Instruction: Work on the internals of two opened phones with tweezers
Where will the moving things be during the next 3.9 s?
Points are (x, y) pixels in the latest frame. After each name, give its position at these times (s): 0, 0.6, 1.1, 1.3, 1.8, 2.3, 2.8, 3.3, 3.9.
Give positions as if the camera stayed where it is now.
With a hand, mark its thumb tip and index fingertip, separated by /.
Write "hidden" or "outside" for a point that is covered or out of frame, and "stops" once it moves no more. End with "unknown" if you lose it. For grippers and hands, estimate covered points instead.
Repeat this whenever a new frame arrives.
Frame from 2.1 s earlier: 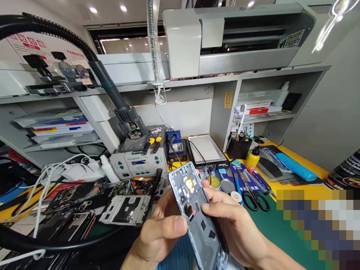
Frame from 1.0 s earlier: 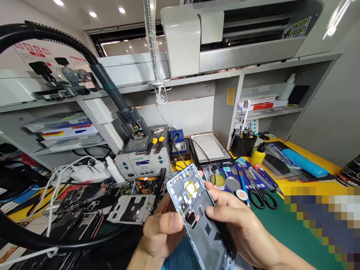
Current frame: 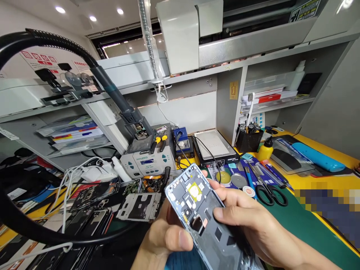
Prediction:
opened light-blue phone frame: (207, 221) (213, 223) (214, 223) (214, 223) (215, 223) (215, 223) (216, 224) (216, 225) (207, 195)
left hand: (189, 242)/(202, 174) (195, 244)/(202, 176) (193, 238)/(202, 176) (196, 239)/(201, 176) (197, 238)/(196, 170) (190, 237)/(197, 179) (189, 239)/(196, 176) (195, 245)/(194, 172) (197, 199)/(198, 176)
right hand: (215, 214)/(203, 220) (221, 213)/(211, 218) (218, 211)/(200, 210) (219, 210)/(211, 217) (218, 209)/(208, 215) (218, 212)/(206, 211) (218, 212)/(208, 213) (220, 212)/(207, 212) (205, 214)/(202, 197)

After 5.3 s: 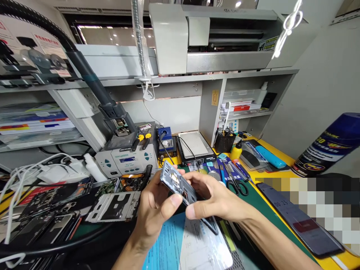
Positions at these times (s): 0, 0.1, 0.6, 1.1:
opened light-blue phone frame: (185, 192) (187, 191) (182, 220) (164, 246)
left hand: (178, 196)/(177, 171) (178, 196)/(177, 170) (176, 214)/(181, 211) (150, 254)/(155, 238)
right hand: (186, 215)/(175, 184) (188, 212)/(177, 184) (198, 257)/(180, 196) (226, 216)/(229, 219)

